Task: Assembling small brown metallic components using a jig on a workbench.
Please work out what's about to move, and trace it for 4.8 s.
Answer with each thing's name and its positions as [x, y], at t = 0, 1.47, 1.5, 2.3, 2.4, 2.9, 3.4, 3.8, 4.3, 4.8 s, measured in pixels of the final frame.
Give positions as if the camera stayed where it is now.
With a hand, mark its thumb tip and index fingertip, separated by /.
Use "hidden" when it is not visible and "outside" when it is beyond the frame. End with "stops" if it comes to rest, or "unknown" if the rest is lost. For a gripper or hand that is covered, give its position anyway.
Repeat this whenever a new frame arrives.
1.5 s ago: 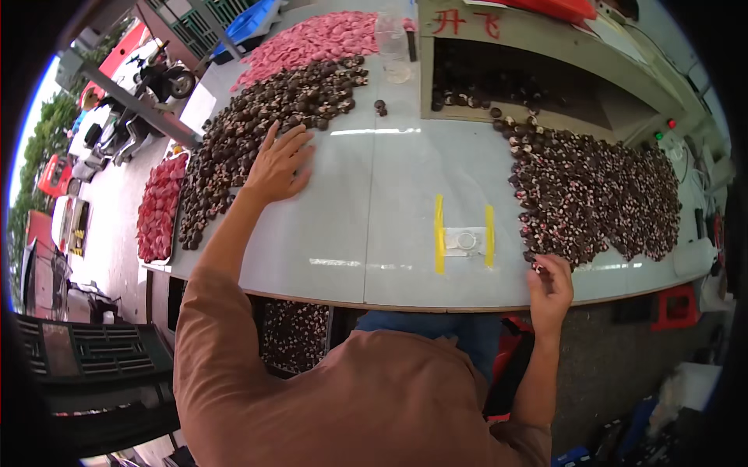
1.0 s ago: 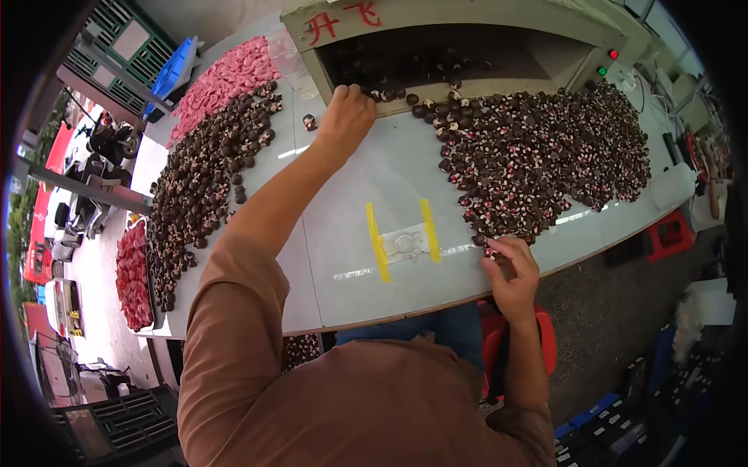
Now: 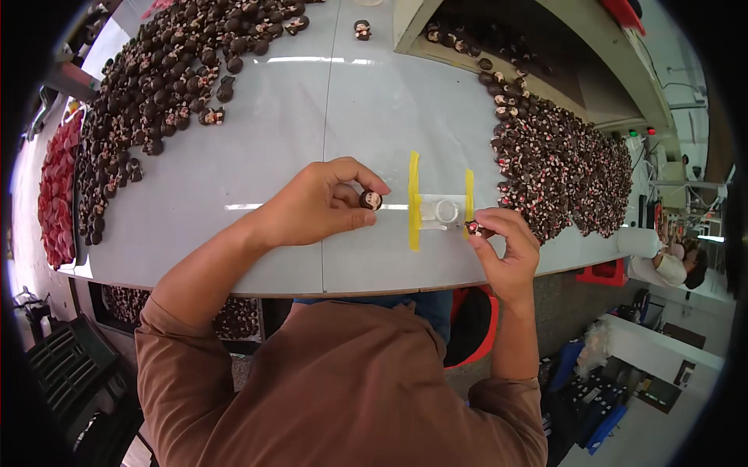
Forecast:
round brown figurine head: [370, 200] [382, 225] [385, 227] [386, 235] [384, 237] [366, 256] [296, 158] [209, 134] [225, 133] [225, 133]
small brown and red figurine body: [475, 228] [458, 229] [454, 233] [400, 243] [399, 242] [377, 244] [293, 144] [209, 122] [224, 122] [224, 122]
bunch of round brown figurine heads: [485, 47] [485, 47] [485, 47] [485, 47] [485, 47] [485, 47] [485, 47] [485, 47] [485, 47] [471, 39]
left hand: [370, 219]/[381, 192] [377, 243]/[387, 216] [378, 244]/[386, 217] [382, 252]/[383, 228] [382, 254]/[381, 227] [375, 266]/[374, 237] [304, 154]/[279, 144] [225, 132]/[199, 117] [439, 83]/[448, 58] [507, 105]/[508, 100]
right hand: [471, 237]/[478, 218] [462, 237]/[459, 217] [458, 241]/[457, 221] [404, 250]/[407, 231] [404, 251]/[405, 231] [434, 249]/[450, 231] [511, 242]/[518, 235] [511, 238]/[514, 240] [504, 242]/[516, 241] [495, 244]/[508, 243]

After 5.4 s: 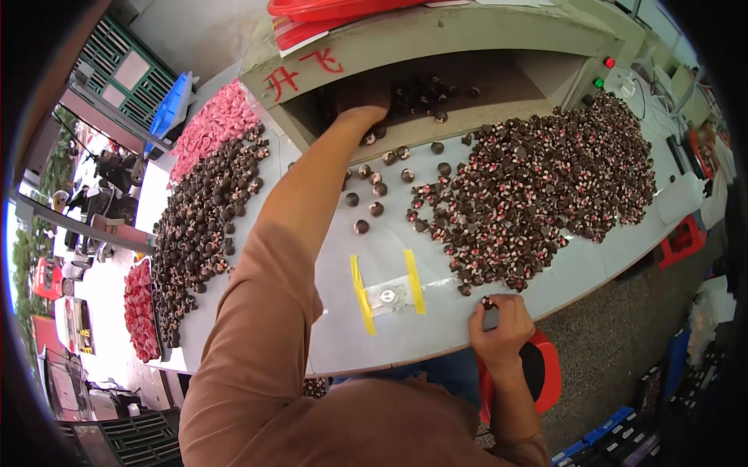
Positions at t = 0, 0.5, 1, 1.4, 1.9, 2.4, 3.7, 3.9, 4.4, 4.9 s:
small brown and red figurine body: [487, 304] [482, 306] [462, 291] hidden hidden hidden hidden hidden hidden hidden
bunch of round brown figurine heads: [392, 128] [379, 130] [377, 171] [369, 175] [389, 183] [393, 191] [357, 198] [352, 195] [368, 199] [360, 202]
left hand: [392, 81]/[372, 62] [358, 85]/[347, 78] [350, 179]/[343, 159] [305, 217]/[271, 195] [300, 213]/[273, 195] [311, 217]/[273, 195] [350, 257]/[307, 199] [356, 267]/[312, 203] [326, 241]/[292, 212] [345, 251]/[297, 209]
right hand: [484, 304]/[492, 300] [477, 306]/[488, 298] [461, 294]/[466, 285] [484, 233]/[486, 221] [389, 97]/[403, 79] [373, 73]/[372, 57] [396, 194]/[391, 154] [378, 226]/[373, 180] [419, 94]/[424, 82] [351, 164]/[355, 147]

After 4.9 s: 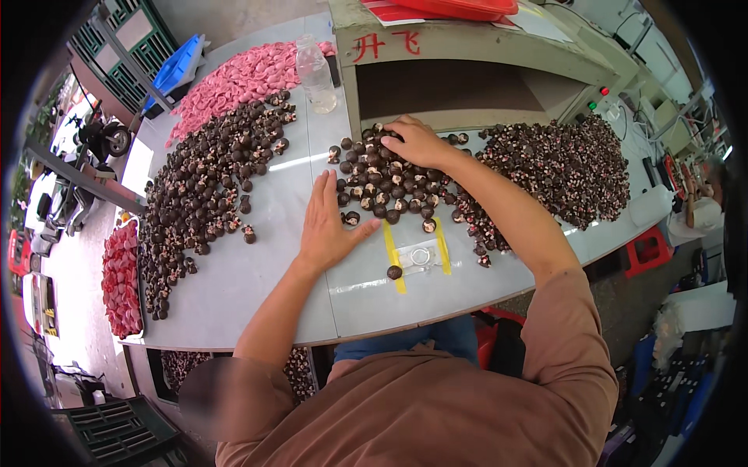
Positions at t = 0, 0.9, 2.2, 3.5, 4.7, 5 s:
round brown figurine head: [394, 272] [381, 267] [390, 279] [400, 284] [387, 299] [340, 250]
small brown and red figurine body: hidden [502, 258] [458, 264] [422, 286] [389, 287] [337, 240]
left hand: [374, 217]/[330, 172] [391, 296]/[398, 275] [389, 290]/[392, 272] [396, 295]/[399, 276] [394, 315]/[388, 283] [350, 251]/[329, 236]
right hand: [381, 141]/[383, 128] [500, 255]/[501, 248] [457, 273]/[454, 254] [425, 291]/[423, 275] [440, 284]/[448, 268] [489, 259]/[493, 253]

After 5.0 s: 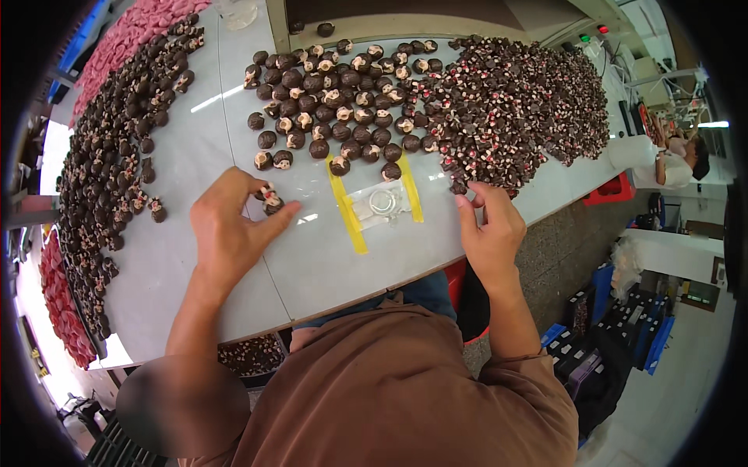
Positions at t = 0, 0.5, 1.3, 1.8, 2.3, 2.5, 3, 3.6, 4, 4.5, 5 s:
round brown figurine head: [273, 207] [176, 199] stops
small brown and red figurine body: [267, 194] [173, 189] stops
round brown figurine head: [339, 166] [339, 166] [328, 181] [316, 210] [319, 217] [323, 216] [323, 219] [324, 225] [326, 224] [348, 240] [345, 241]
small brown and red figurine body: [470, 194] [448, 204] [448, 211] [446, 212] [455, 209] [439, 211] [400, 207] [387, 207] [387, 208] [354, 244] [351, 248]
left hand: [287, 202]/[256, 189] [189, 183]/[163, 165] [332, 193]/[332, 174] [315, 227]/[318, 197] [340, 225]/[335, 200] [333, 235]/[336, 212] [339, 229]/[342, 202] [342, 234]/[345, 205] [342, 235]/[350, 208] [362, 255]/[364, 227] [361, 257]/[362, 228]
right hand: [465, 197]/[471, 189] [452, 215]/[454, 199] [452, 219]/[452, 206] [455, 225]/[455, 206] [457, 217]/[455, 198] [442, 218]/[440, 195] [425, 207]/[413, 189] [421, 207]/[401, 189] [421, 209]/[400, 190] [383, 248]/[376, 227] [380, 250]/[373, 231]

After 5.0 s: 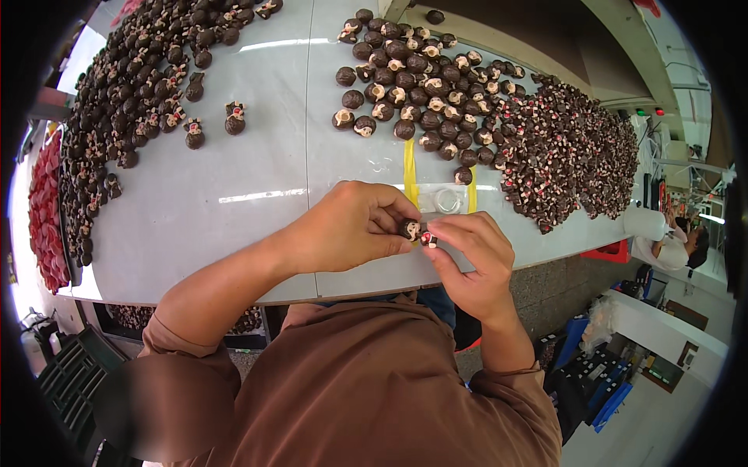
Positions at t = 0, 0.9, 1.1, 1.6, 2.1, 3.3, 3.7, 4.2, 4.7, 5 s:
round brown figurine head: [410, 229] [277, 136] [242, 136] stops
small brown and red figurine body: [428, 239] [274, 121] [243, 122] stops
round brown figurine head: [342, 119] [342, 119] [342, 119] [332, 123] [392, 197] [389, 198] [390, 197] [393, 198] [394, 198] [401, 203]
small brown and red figurine body: hidden [519, 189] [510, 191] [500, 234] [516, 234] [498, 220] [501, 219] [501, 222] [472, 218] [449, 210]
left hand: [408, 248]/[413, 219] [289, 145]/[260, 124] [255, 142]/[224, 109] [332, 136]/[323, 109] [393, 212]/[398, 185] [392, 217]/[392, 193] [394, 217]/[398, 190] [391, 216]/[401, 189] [396, 214]/[406, 187] [399, 217]/[413, 192]
right hand: [429, 246]/[434, 226] [507, 191]/[518, 181] [495, 190]/[506, 184] [496, 223]/[502, 218] [487, 231]/[498, 222] [490, 225]/[497, 212] [490, 228]/[498, 209] [490, 230]/[499, 214] [476, 223]/[482, 203] [471, 217]/[468, 199]

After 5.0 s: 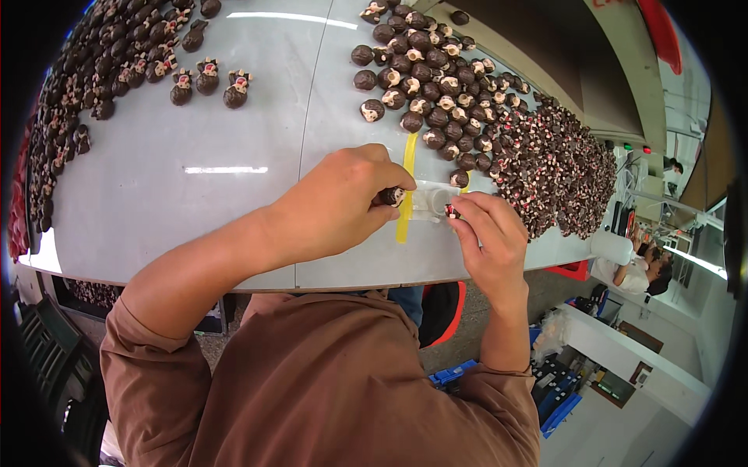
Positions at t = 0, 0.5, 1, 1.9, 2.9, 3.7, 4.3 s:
round brown figurine head: [394, 196] [394, 198] [398, 221] [392, 236] hidden [246, 89] [246, 89]
small brown and red figurine body: [452, 211] [452, 211] [436, 233] [415, 229] hidden [247, 73] [247, 73]
round brown figurine head: [372, 110] [372, 110] [372, 110] [372, 110] [372, 110] [370, 172] [386, 185]
small brown and red figurine body: hidden hidden hidden hidden [472, 216] [475, 225] [457, 216]
left hand: [387, 210]/[405, 186] [388, 214]/[401, 184] [396, 241]/[400, 210] [395, 259]/[414, 225] [304, 109]/[291, 77] [373, 185]/[368, 163] [389, 202]/[398, 170]
right hand: [456, 219]/[458, 201] [458, 220]/[458, 198] [423, 239]/[436, 222] [412, 239]/[431, 217] [478, 225]/[491, 216] [466, 232]/[478, 214] [461, 223]/[465, 204]

